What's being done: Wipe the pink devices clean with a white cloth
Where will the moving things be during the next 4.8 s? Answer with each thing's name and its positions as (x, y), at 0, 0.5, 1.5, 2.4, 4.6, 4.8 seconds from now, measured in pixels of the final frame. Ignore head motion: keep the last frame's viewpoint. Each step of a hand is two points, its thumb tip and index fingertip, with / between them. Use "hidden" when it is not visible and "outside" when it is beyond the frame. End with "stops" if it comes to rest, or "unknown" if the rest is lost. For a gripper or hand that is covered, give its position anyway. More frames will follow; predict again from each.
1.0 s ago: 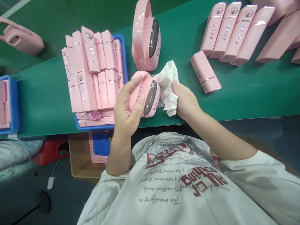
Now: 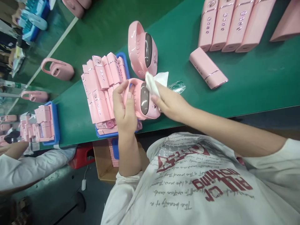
pink speaker with handle: (142, 99) (148, 104) hidden (73, 63) hidden outside
white cloth: (155, 84) (153, 88) (226, 74) (228, 79) hidden hidden
pink stick-shaped microphone: (209, 68) (209, 68) (209, 68) (204, 72) hidden hidden
left hand: (131, 93)/(128, 82) (143, 98)/(141, 82) unknown
right hand: (150, 99)/(144, 85) (152, 107)/(144, 100) (214, 85)/(224, 56) (215, 84)/(216, 71) unknown

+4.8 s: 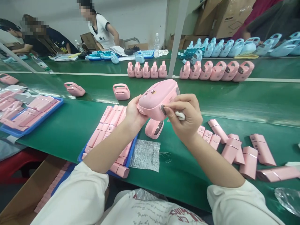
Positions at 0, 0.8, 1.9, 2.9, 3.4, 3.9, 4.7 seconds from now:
pink speaker with handle: (158, 99) (163, 102) (166, 103) (167, 104) (165, 104) (157, 110) (156, 122)
white cloth: (180, 116) (193, 126) (189, 137) (191, 131) (205, 140) hidden hidden
pink stick-shaped microphone: hidden hidden hidden hidden (196, 110) (186, 105) (182, 134)
left hand: (144, 95)/(150, 90) (146, 94)/(155, 89) (149, 95)/(155, 92) (150, 97)/(157, 91) (149, 95)/(154, 94) (140, 100)/(146, 97) (139, 111)/(150, 106)
right hand: (167, 108)/(166, 108) (175, 124)/(178, 114) (185, 131)/(183, 134) (182, 119)/(176, 118) (187, 130)/(189, 137) (184, 103)/(188, 103) (182, 127)/(180, 118)

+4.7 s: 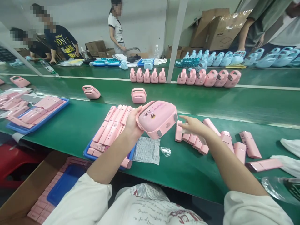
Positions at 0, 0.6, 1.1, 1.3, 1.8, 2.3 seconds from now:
pink speaker with handle: (157, 119) (166, 140) (166, 146) (169, 142) (164, 142) (162, 142)
white cloth: hidden (188, 152) (190, 156) (187, 157) (186, 157) hidden
left hand: (143, 107)/(153, 103) (157, 122)/(162, 124) (170, 138)/(169, 135) (178, 151)/(181, 144) (160, 121)/(159, 112) (150, 124)/(152, 116)
right hand: (179, 124)/(178, 117) (179, 153)/(174, 126) (182, 144)/(175, 139) (177, 146)/(174, 134) (176, 146)/(174, 133) (168, 147)/(159, 139)

